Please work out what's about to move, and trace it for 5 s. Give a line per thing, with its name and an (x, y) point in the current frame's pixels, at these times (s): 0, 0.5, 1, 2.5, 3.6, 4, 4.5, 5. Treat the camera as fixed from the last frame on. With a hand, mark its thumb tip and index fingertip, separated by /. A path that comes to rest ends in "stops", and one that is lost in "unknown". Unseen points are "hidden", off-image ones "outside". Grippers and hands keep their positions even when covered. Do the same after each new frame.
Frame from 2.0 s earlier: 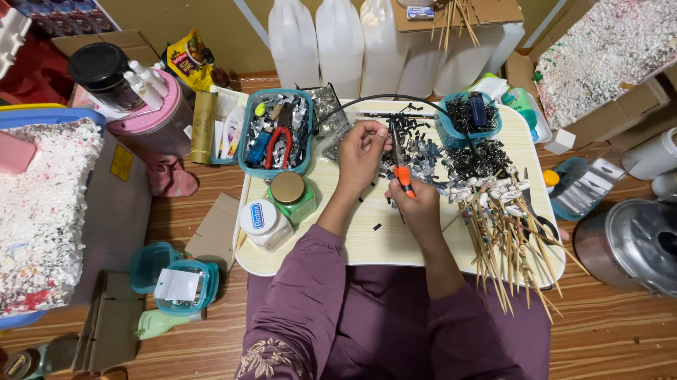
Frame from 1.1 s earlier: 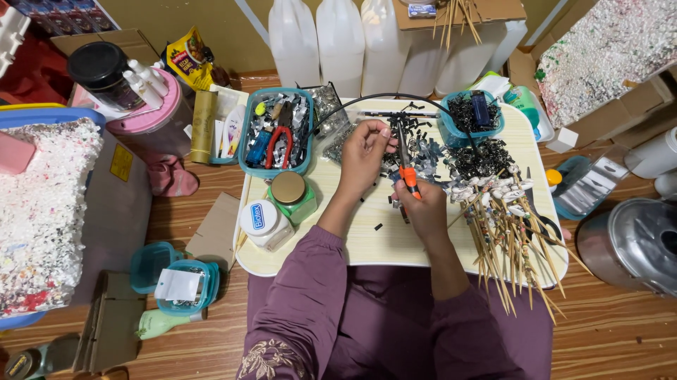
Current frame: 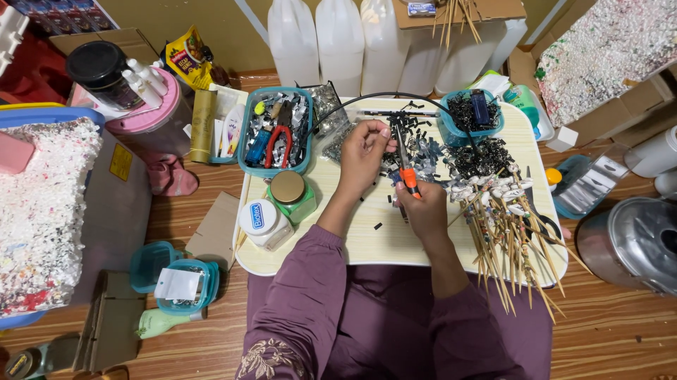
orange-handled pliers: (407, 176) (433, 172) (438, 172) (440, 196) (455, 206) (447, 196) (437, 185) (436, 189)
left hand: (385, 131)/(387, 128) (385, 131)/(387, 128) (392, 136)/(392, 135) (428, 184)/(430, 182) (463, 174)/(459, 169) (465, 202)/(453, 197) (455, 209)/(455, 196) (493, 233)/(488, 215)
right hand: (400, 186)/(399, 204) (421, 182)/(419, 189) (431, 184)/(441, 190) (468, 198)/(478, 180) (501, 195)/(499, 184) (519, 203)/(526, 198) (522, 216)/(522, 214) (526, 219)/(525, 224)

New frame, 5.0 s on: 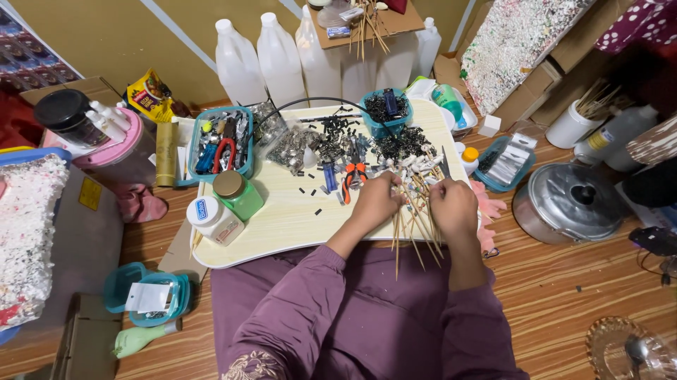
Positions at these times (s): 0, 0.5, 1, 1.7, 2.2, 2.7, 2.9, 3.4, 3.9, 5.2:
bundle of wooden skewers with white tips: (416, 201) (417, 199) (424, 199) (434, 194) (434, 189) (441, 182) (442, 181) (445, 185) (449, 186) (434, 186)
left hand: (403, 200)/(399, 186) (399, 193)/(383, 199) (408, 201)/(398, 192) (419, 195)/(409, 184) (419, 192)/(408, 183) (431, 189)/(417, 180) (430, 189)/(420, 180) (419, 185)/(414, 181) (431, 200)/(445, 182) (328, 149)/(330, 139)
right hand: (435, 188)/(437, 193) (444, 187)/(454, 186) (442, 187)/(447, 186) (448, 185)/(454, 182) (446, 179)/(448, 173) (449, 173)/(451, 167) (452, 170)/(453, 167) (450, 153)/(447, 147) (451, 160)/(448, 154) (351, 159)/(353, 160)

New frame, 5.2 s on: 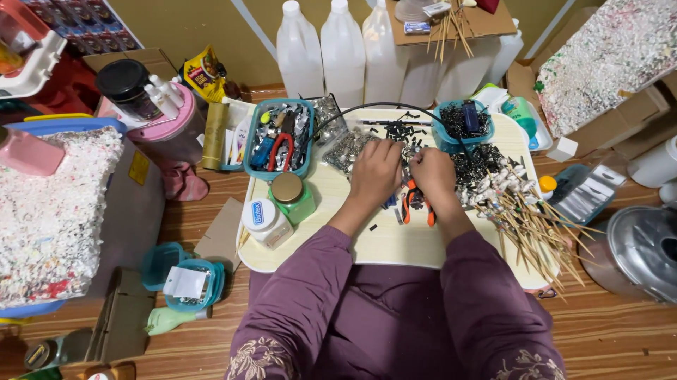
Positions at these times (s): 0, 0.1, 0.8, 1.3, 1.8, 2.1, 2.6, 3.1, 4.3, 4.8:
orange-handled pliers: (416, 192) (416, 192) (416, 192) (416, 192) (416, 192) (416, 192) (412, 186) (410, 184) (430, 195) (423, 194)
small metal clip: hidden hidden (416, 154) (404, 144) (406, 147) (401, 145) (400, 142) (401, 143) (403, 144) (403, 153)
right hand: (414, 163)/(415, 163) (411, 164)/(412, 166) (417, 159)/(419, 162) (408, 147)/(407, 147) (410, 150)/(408, 151) (421, 147)/(416, 143) (397, 195)/(425, 199) (406, 199)/(423, 199) (426, 207)/(435, 213) (424, 201)/(425, 196)

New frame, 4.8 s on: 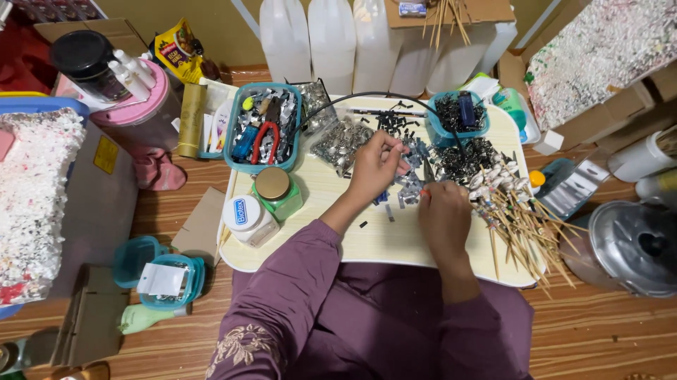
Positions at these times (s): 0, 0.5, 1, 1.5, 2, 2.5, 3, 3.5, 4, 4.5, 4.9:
orange-handled pliers: (427, 190) (447, 197) stops
right hand: (426, 197)/(426, 191) (423, 177)/(422, 180) (424, 176)/(427, 182) (423, 189)/(424, 185) (420, 177)/(422, 182) (420, 173)/(415, 168) (418, 169)/(411, 159) (419, 166)/(416, 161) (421, 157)/(415, 155) (420, 159)/(418, 151) (411, 164)/(415, 160)

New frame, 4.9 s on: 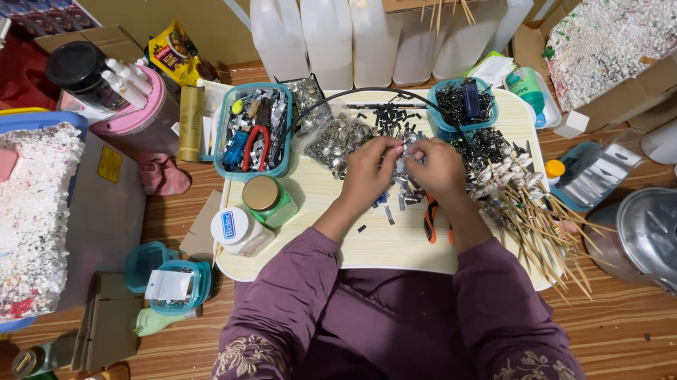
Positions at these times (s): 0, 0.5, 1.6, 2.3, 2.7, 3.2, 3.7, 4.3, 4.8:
right hand: (406, 160)/(411, 155) (409, 168)/(409, 166) (408, 168)/(408, 163) (407, 182)/(405, 164) (410, 168)/(407, 163) (414, 161)/(409, 152) (417, 161)/(411, 149) (412, 148)/(411, 144) (411, 146)/(410, 143)

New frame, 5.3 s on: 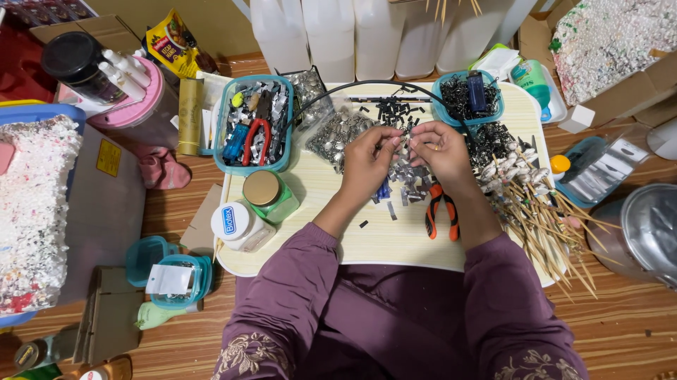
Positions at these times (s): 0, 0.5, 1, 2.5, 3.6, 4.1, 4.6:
right hand: (412, 141)/(413, 132) (411, 152)/(410, 138) (407, 145)/(405, 139) (402, 149)/(404, 137) (418, 163)/(430, 157) (423, 162)/(425, 157) (418, 156)/(412, 147)

